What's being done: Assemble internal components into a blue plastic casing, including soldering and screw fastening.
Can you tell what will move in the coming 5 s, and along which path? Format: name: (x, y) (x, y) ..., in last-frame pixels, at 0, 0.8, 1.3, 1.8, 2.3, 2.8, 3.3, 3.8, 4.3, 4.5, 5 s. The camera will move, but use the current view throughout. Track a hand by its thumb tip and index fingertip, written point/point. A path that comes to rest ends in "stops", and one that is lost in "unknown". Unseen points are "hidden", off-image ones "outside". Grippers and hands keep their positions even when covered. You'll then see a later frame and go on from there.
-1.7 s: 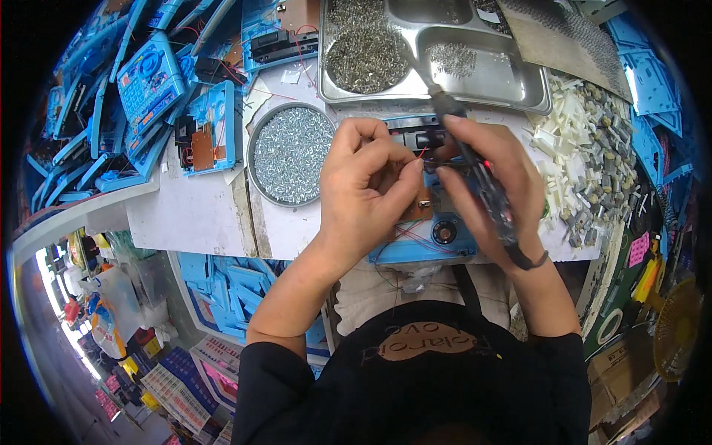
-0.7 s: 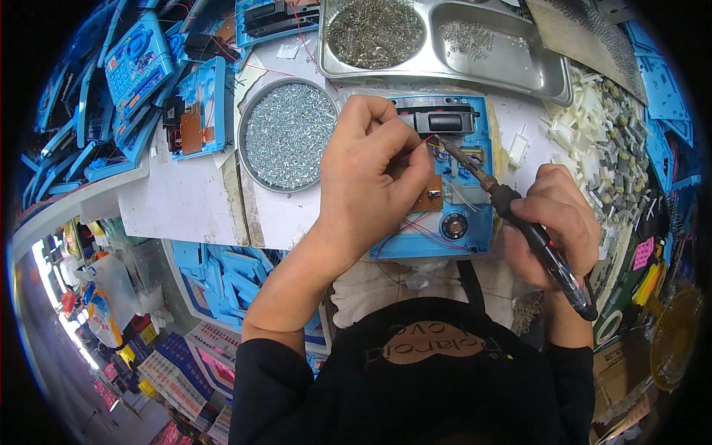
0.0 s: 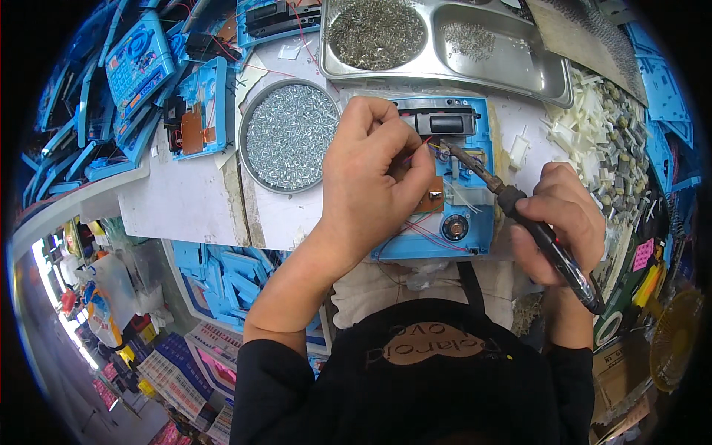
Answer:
soldering iron: (523, 211) (518, 206) (519, 205) (539, 218) (545, 217) (574, 191) (514, 190) (552, 268) (573, 239) (510, 220) (493, 219)
thin red wire: (427, 141) (419, 150) (417, 151) (419, 148) (418, 150) (407, 139) stops
left hand: (419, 151)/(414, 149) (420, 149)/(414, 146) (422, 145)/(416, 145) (421, 147)/(414, 146) (418, 149)/(410, 145) (457, 202)/(469, 193) (447, 194)/(456, 183) (435, 219)/(443, 210) stops
right hand: (513, 222)/(522, 201) (507, 208)/(513, 188) (509, 208)/(515, 186) (527, 224)/(540, 203) (536, 226)/(550, 205) (547, 223)/(574, 178) (498, 198)/(511, 158) (540, 272)/(543, 254) (545, 259)/(555, 222) (480, 245)/(490, 212) (462, 243)/(473, 211)

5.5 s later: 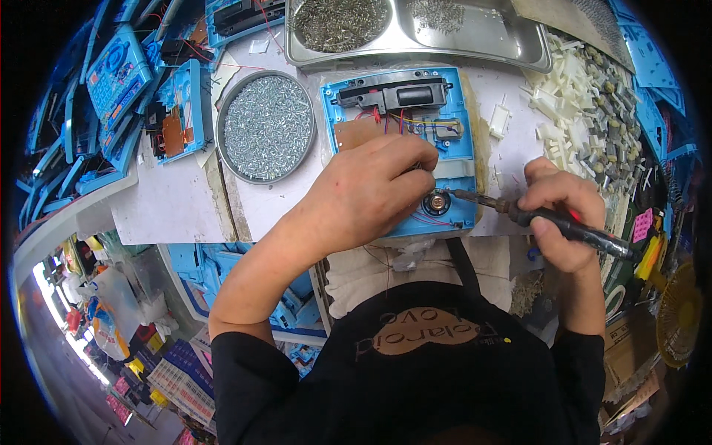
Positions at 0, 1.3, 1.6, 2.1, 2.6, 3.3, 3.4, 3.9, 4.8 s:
soldering iron: (540, 218) (538, 215) (543, 217) (565, 221) (544, 224) (536, 224) (536, 224) (566, 229) (671, 254)
left hand: (414, 196)/(427, 185) (415, 195)/(426, 184) (414, 196)/(425, 185) (420, 193)/(434, 180) (419, 195)/(432, 185) (420, 197)/(430, 187) (420, 197)/(430, 187) (420, 199)/(434, 188) (397, 135)/(408, 115)
right hand: (533, 228)/(529, 201) (527, 224)/(520, 200) (531, 227)/(524, 202) (556, 230)/(552, 199) (534, 231)/(528, 208) (525, 231)/(519, 208) (524, 231)/(517, 211) (563, 239)/(561, 210) (676, 264)/(680, 245)

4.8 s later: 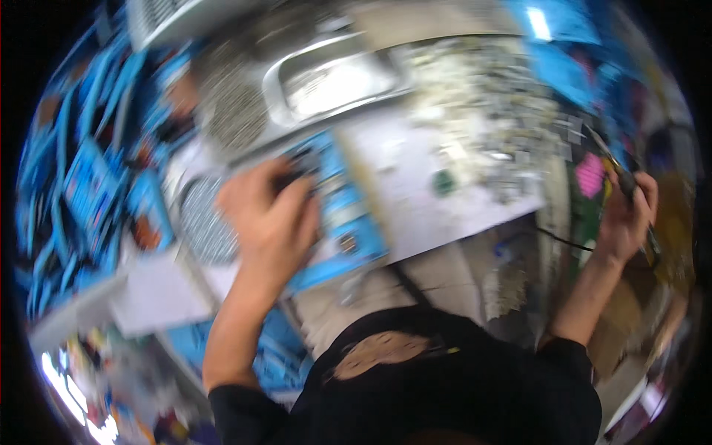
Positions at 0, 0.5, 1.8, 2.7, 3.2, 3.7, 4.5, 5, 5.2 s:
soldering iron: (627, 187) (641, 168) hidden hidden hidden hidden hidden hidden hidden
blue plastic back cover: hidden hidden hidden hidden hidden hidden (542, 1) (395, 21) (150, 160)
left hand: (307, 199)/(307, 182) (303, 196)/(302, 184) (319, 202)/(317, 188) (322, 205)/(332, 188) (331, 199)/(336, 183) (324, 187)/(316, 170) (318, 182)/(304, 153) (333, 232)/(279, 130) (215, 187)/(200, 151)
right hand: (636, 193)/(633, 173) (649, 163)/(645, 162) (354, 176)/(365, 163) (354, 175)/(373, 162) (356, 172)/(372, 175) (350, 180)/(373, 180) (551, 9)/(572, 23) (369, 65)/outside (188, 217)/(124, 143)

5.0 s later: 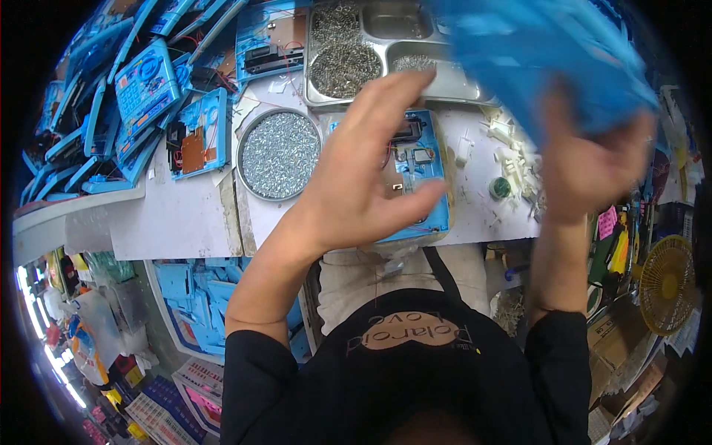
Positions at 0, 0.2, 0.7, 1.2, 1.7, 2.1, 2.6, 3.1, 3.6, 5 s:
blue plastic back cover: (551, 61) (285, 56) (411, 169) (400, 178) (390, 175) (389, 175) (391, 175) (386, 166) (384, 167) (382, 170)
left hand: (436, 184)/(432, 85) (350, 105)/(333, 74) (390, 196)/(353, 127) (377, 202)/(348, 145) (363, 217)/(332, 170) (363, 249)/(341, 178) (363, 253)/(346, 184) (368, 250)/(342, 215) (366, 249)/(344, 209) (269, 146)/(260, 155)
right hand: (529, 75)/(564, 35) (361, 103)/(341, 10) (452, 199)/(466, 151) (445, 205)/(445, 161) (433, 214)/(421, 164) (434, 212)/(418, 160) (447, 219)/(422, 169) (380, 242)/(357, 221) (380, 237)/(348, 215) (279, 118)/(281, 111)

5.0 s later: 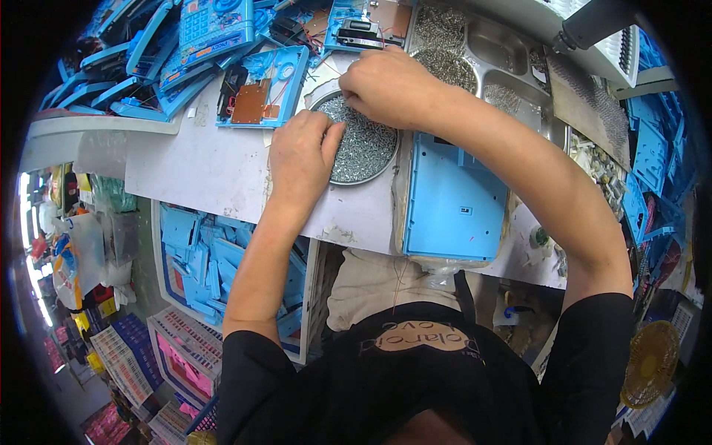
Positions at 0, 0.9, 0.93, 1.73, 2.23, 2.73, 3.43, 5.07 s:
electric screwdriver: (595, 22) (595, 22) (595, 22) (595, 22) (595, 22) (595, 22) (595, 22) (578, 55)
left hand: (339, 125)/(326, 131) (332, 171)/(325, 174) (331, 173)/(324, 176) (342, 189)/(335, 192) (411, 170)/(398, 169) (424, 156)/(406, 150) (454, 235)/(439, 252) (456, 220)/(463, 215)
right hand: (357, 100)/(360, 93) (511, 154)/(518, 142) (511, 155)/(518, 143) (514, 156)/(516, 145) (487, 210)/(492, 190) (513, 216)/(520, 195) (441, 261)/(455, 238) unknown

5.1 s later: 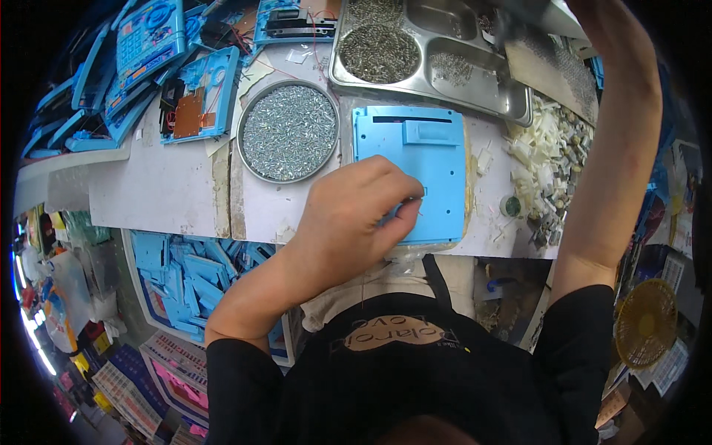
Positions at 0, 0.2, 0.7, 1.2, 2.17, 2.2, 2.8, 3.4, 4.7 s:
electric screwdriver: (528, 9) (603, 88) (604, 180) (597, 186) (569, 314) (575, 293) (597, 203) (576, 107) (569, 154)
left hand: (408, 203)/(415, 196) (410, 202)/(415, 194) (417, 208)/(420, 194) (416, 211)/(419, 197) (422, 226)/(402, 211) (423, 226)/(402, 211) (422, 226)/(405, 210) (423, 234)/(406, 219) (402, 228)/(368, 196)

